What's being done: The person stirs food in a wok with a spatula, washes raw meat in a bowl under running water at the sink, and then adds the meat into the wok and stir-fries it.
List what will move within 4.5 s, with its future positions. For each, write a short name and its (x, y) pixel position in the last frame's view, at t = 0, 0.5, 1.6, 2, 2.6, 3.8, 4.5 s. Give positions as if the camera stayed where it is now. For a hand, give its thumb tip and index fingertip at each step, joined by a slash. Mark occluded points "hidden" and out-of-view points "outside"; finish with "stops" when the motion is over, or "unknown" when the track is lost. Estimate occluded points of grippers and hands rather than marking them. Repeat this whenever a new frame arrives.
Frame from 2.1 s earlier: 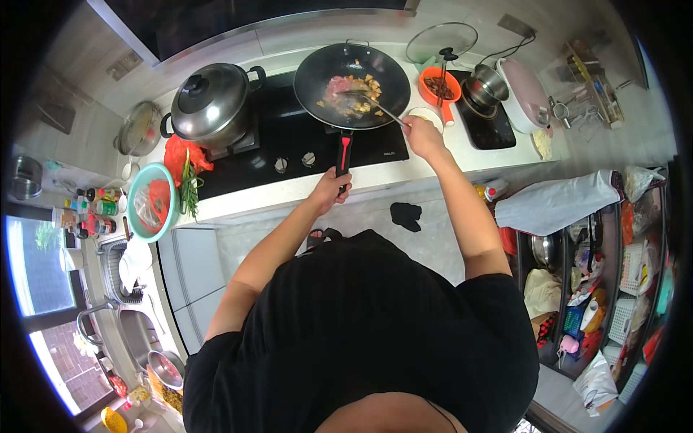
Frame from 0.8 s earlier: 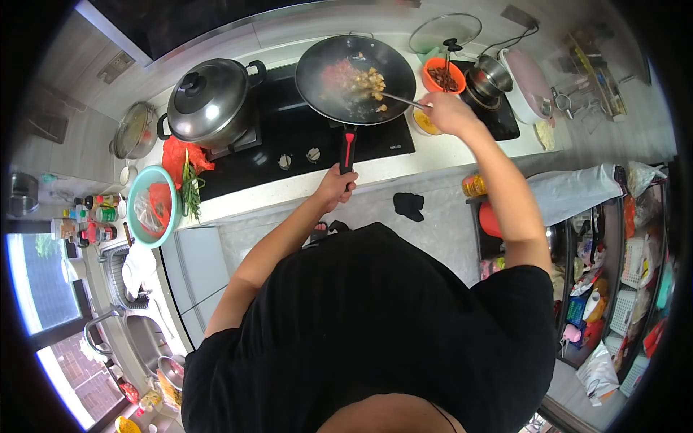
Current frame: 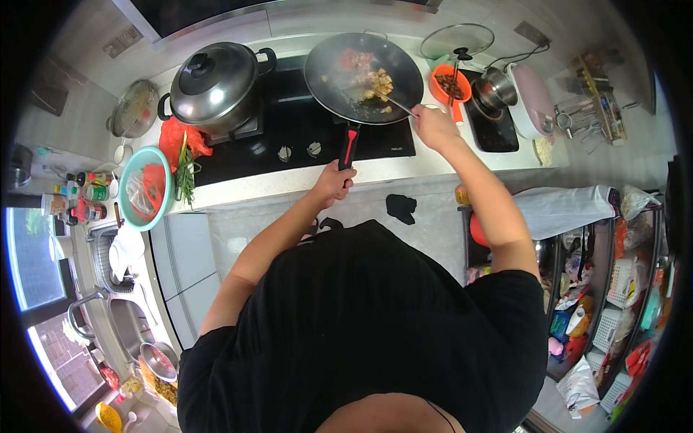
metal spatula: (394, 103) (386, 94) (391, 89) (383, 93) (398, 102) (386, 122) (386, 122)
small white bowl of yellow liquid: (433, 113) (433, 113) (433, 113) (433, 113) (433, 113) (433, 113) (439, 95)
left hand: (356, 172)/(349, 170) (356, 173)/(349, 171) (354, 172)/(347, 170) (354, 173)/(347, 171) (354, 173)/(348, 171) (351, 174)/(351, 170) (339, 212)/(334, 210)
right hand: (420, 122)/(418, 117) (416, 115)/(415, 109) (431, 106)/(428, 99) (410, 116)/(408, 110) (438, 120)/(435, 115) (440, 147)/(435, 151) (424, 114)/(420, 116)

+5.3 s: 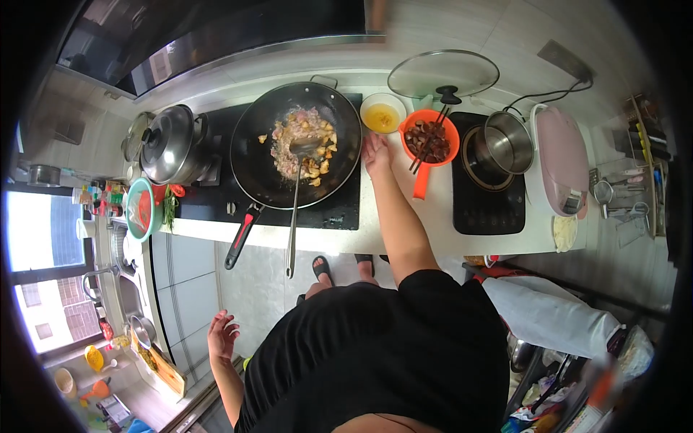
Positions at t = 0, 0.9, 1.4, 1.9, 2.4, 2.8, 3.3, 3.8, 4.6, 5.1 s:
metal spatula: (296, 200) (305, 199) (330, 224) (315, 160) (299, 191) (309, 183) (303, 178) (298, 185) (298, 189) (312, 186)
left hand: (223, 318)/(225, 313) (249, 256)/(236, 231) (256, 269)/(248, 237) stops
right hand: (381, 136)/(379, 132) (295, 245)/(306, 215) (347, 270)/(344, 246) (324, 197)/(326, 178) (325, 233)/(321, 214) (319, 217)/(322, 199) (320, 212)/(321, 198) (312, 219)/(314, 205) (302, 221)/(306, 204) (329, 215)/(335, 205)

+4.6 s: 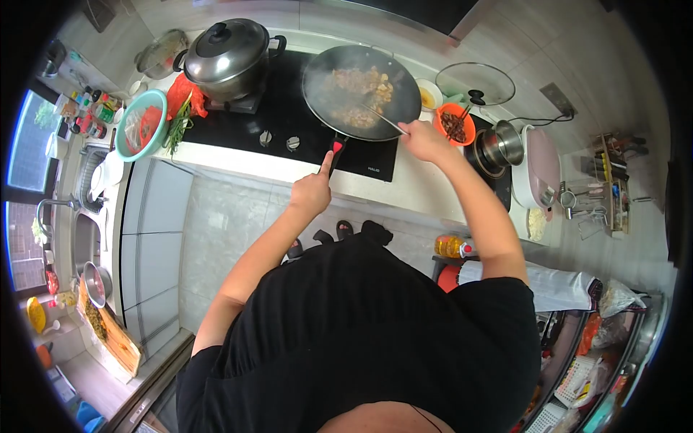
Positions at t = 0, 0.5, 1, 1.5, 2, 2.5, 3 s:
metal spatula: (384, 119) (405, 117) (384, 99) (381, 116) (393, 115) (387, 114) (393, 110)
right hand: (404, 137)/(402, 128) (439, 132)/(436, 131) (407, 122)/(405, 115) (406, 135)/(403, 126) (420, 129)/(420, 126) (418, 124)/(414, 121) (416, 120)/(418, 121)

